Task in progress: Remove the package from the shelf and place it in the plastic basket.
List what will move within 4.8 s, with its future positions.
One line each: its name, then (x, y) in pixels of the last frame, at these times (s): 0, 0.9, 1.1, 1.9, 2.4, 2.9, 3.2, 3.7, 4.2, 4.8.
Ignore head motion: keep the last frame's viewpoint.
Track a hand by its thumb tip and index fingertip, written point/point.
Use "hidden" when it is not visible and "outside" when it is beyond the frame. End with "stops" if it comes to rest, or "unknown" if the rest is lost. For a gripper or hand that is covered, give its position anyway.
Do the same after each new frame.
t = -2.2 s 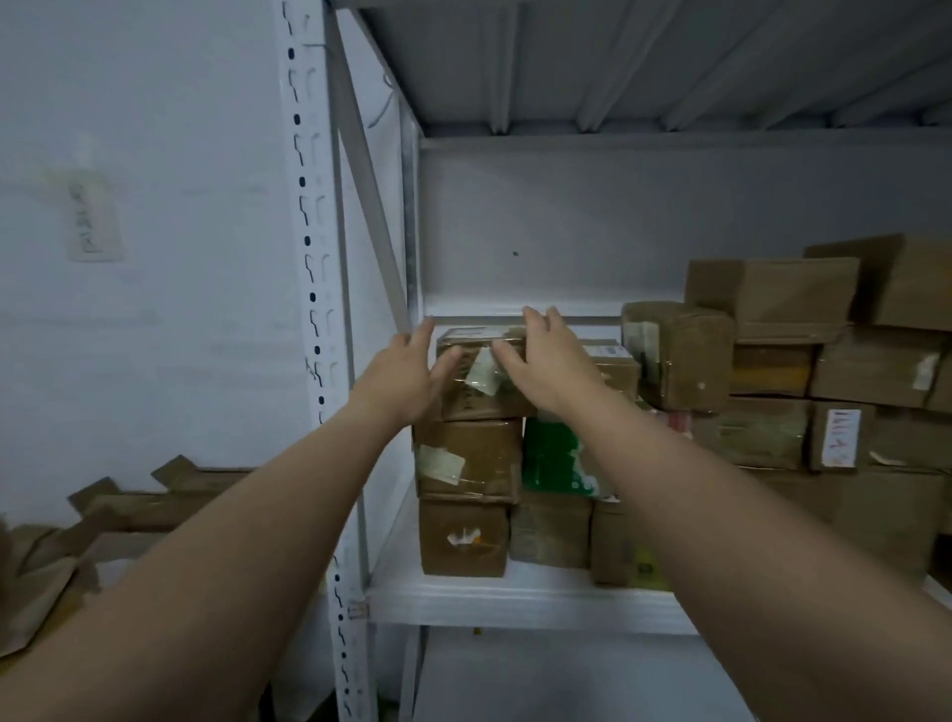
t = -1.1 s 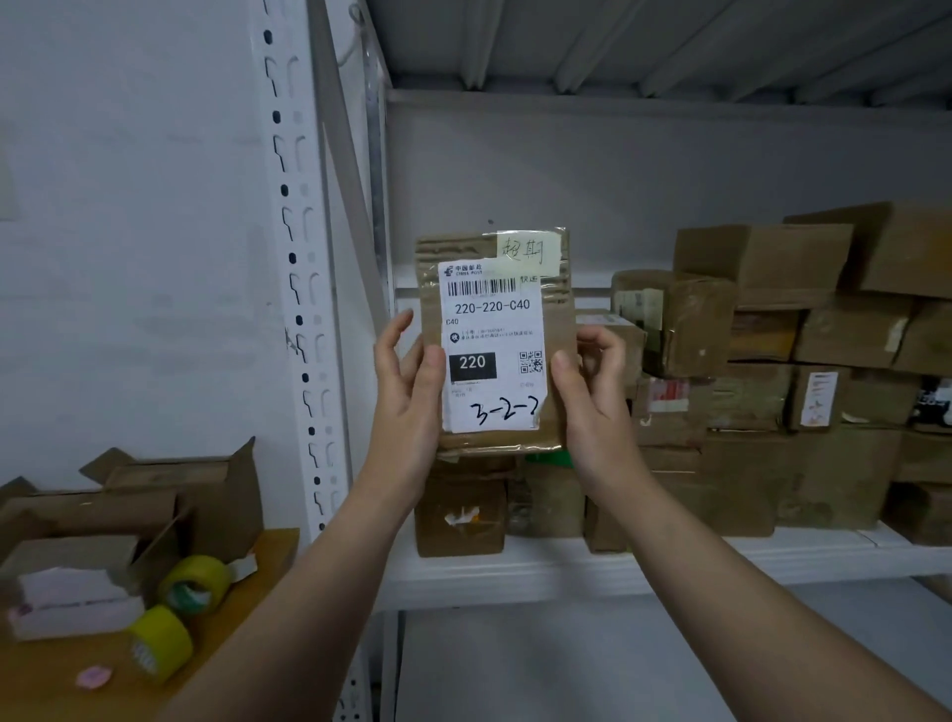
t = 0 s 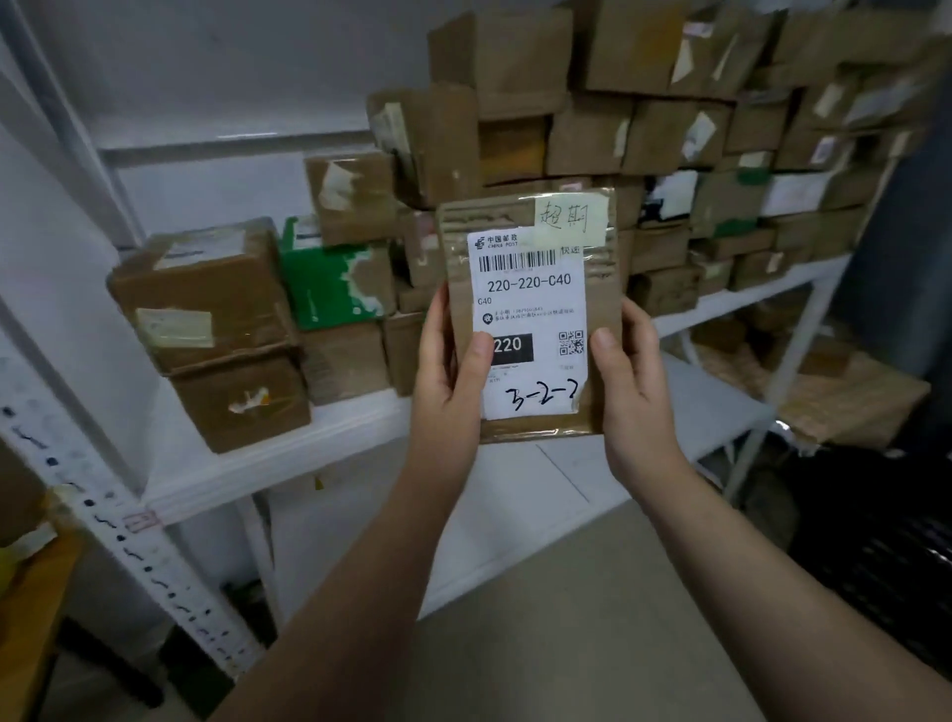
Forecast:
cardboard box with 220 label: (530, 314) outside outside outside outside (929, 503) (929, 502) (926, 496) (926, 496) hidden
left hand: (483, 333)/(452, 282) outside outside outside (923, 454)/(921, 446) (918, 451)/(914, 440) (917, 452)/(914, 438) (923, 436)/(910, 431) outside/(943, 371) (864, 290)/(838, 279)
right hand: (594, 331)/(599, 293) outside outside outside outside (941, 510)/outside (942, 508)/outside outside outside (908, 292)/(892, 281)

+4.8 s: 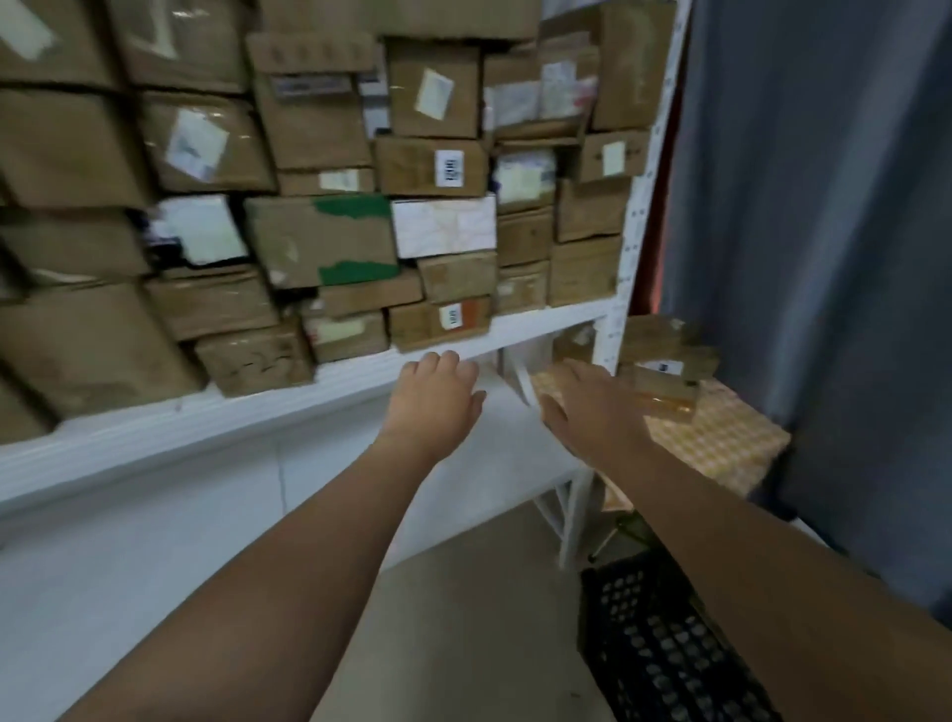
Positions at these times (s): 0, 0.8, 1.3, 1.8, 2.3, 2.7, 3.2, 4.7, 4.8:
left hand: (481, 385)/(469, 361) outside outside outside outside outside outside outside outside
right hand: (544, 391)/(549, 366) outside outside outside outside outside outside outside outside

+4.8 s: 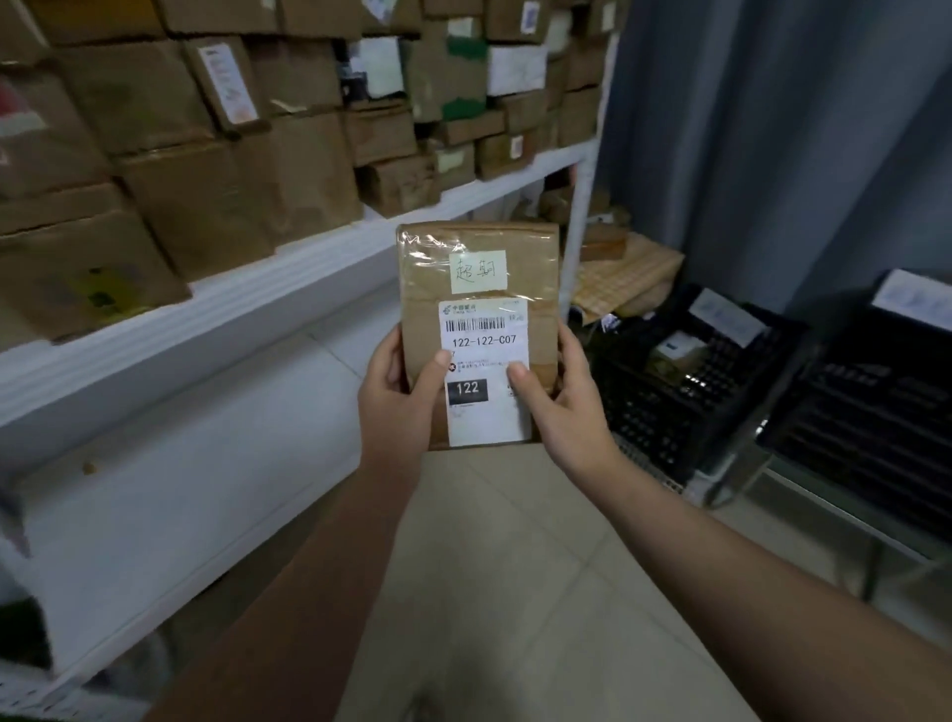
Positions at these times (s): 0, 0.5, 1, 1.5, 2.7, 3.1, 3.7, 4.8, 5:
cardboard box with 122 label: (480, 333) (640, 311) (668, 278) (732, 270) (714, 356) (713, 375) (707, 375) (707, 375) hidden
left hand: (442, 353)/(418, 317) (588, 295)/(591, 285) (635, 269)/(635, 257) (722, 273)/(706, 255) (673, 351)/(690, 346) (662, 358)/(678, 353) (674, 343)/(684, 341) (657, 125)/(657, 104) (570, 132)/(567, 101)
right hand: (512, 364)/(531, 312) (663, 327)/(686, 301) (684, 285)/(703, 275) (752, 264)/(762, 262) (712, 354)/(731, 349) (710, 374)/(722, 373) (711, 361)/(724, 360) (693, 125)/(691, 117) (604, 118)/(599, 105)

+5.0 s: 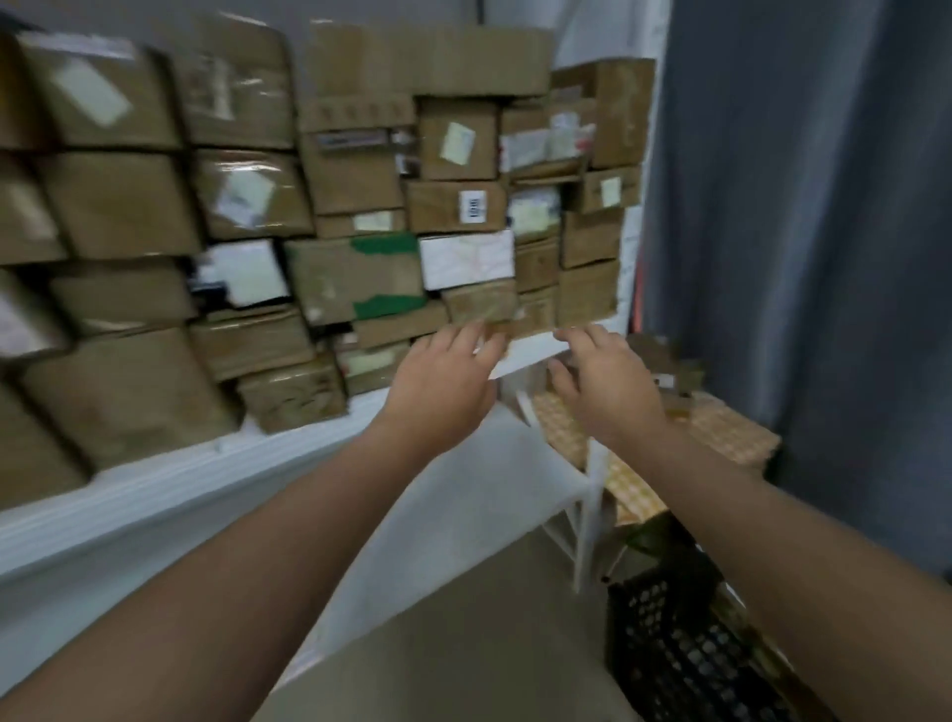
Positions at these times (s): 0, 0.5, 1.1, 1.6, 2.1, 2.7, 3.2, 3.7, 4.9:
cardboard box with 502-602 label: hidden outside outside outside outside outside outside outside (564, 607)
left hand: (492, 376)/(497, 330) outside outside outside outside outside outside outside (506, 587)/(516, 610)
right hand: (554, 357)/(558, 331) outside outside outside outside outside outside outside (563, 664)/(599, 656)

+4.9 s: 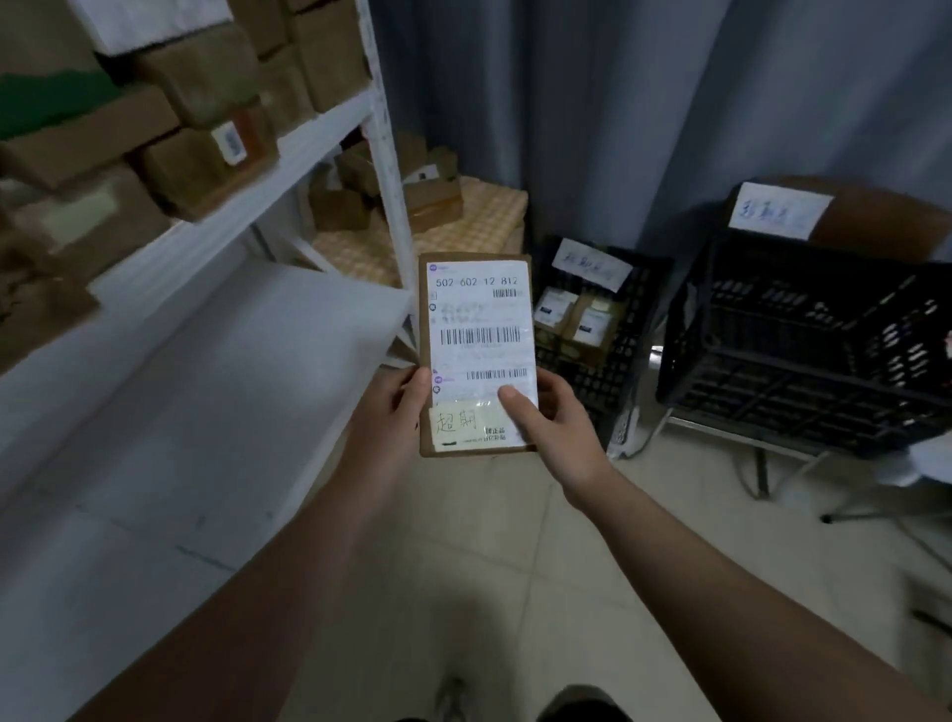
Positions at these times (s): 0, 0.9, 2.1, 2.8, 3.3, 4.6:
cardboard box with 502-602 label: (478, 354) (577, 298) (537, 351) (533, 351) (533, 351) hidden
left hand: (425, 368)/(445, 379) (551, 292)/(546, 290) (537, 383)/(529, 343) (529, 364)/(529, 343) (538, 304)/(538, 285) outside
right hand: (503, 388)/(521, 369) (585, 293)/(593, 279) (551, 368)/(549, 359) (558, 360)/(552, 344) (574, 300)/(570, 288) outside

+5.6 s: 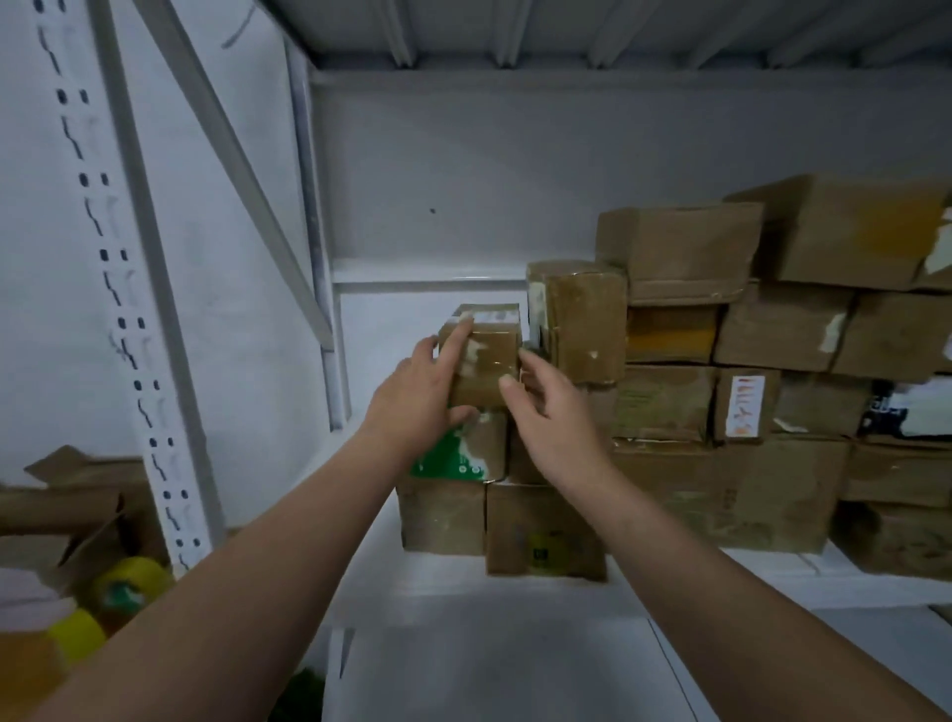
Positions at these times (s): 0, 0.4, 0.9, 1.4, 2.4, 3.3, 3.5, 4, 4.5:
narrow brown box with 15H label: (482, 354) (428, 312) (405, 350) (362, 342) (274, 556) (247, 486) stops
green box: (463, 448) (463, 448) (463, 448) (463, 448) (463, 448) (463, 448) (455, 419) (435, 385) (424, 431)
left hand: (479, 409)/(467, 310) (458, 426)/(444, 362) (388, 366)/(384, 262) (324, 309)/(314, 260) (291, 542)/(314, 534) (386, 426)/(387, 396) (420, 386)/(422, 369) (395, 411)/(383, 400) (373, 424)/(355, 398)
right hand: (500, 375)/(513, 343) (470, 359)/(488, 344) (478, 366)/(500, 336) (455, 321)/(505, 263) (307, 602)/(337, 536) (438, 467)/(436, 449) (482, 439)/(504, 410) (460, 431)/(475, 429) (437, 439)/(473, 401)

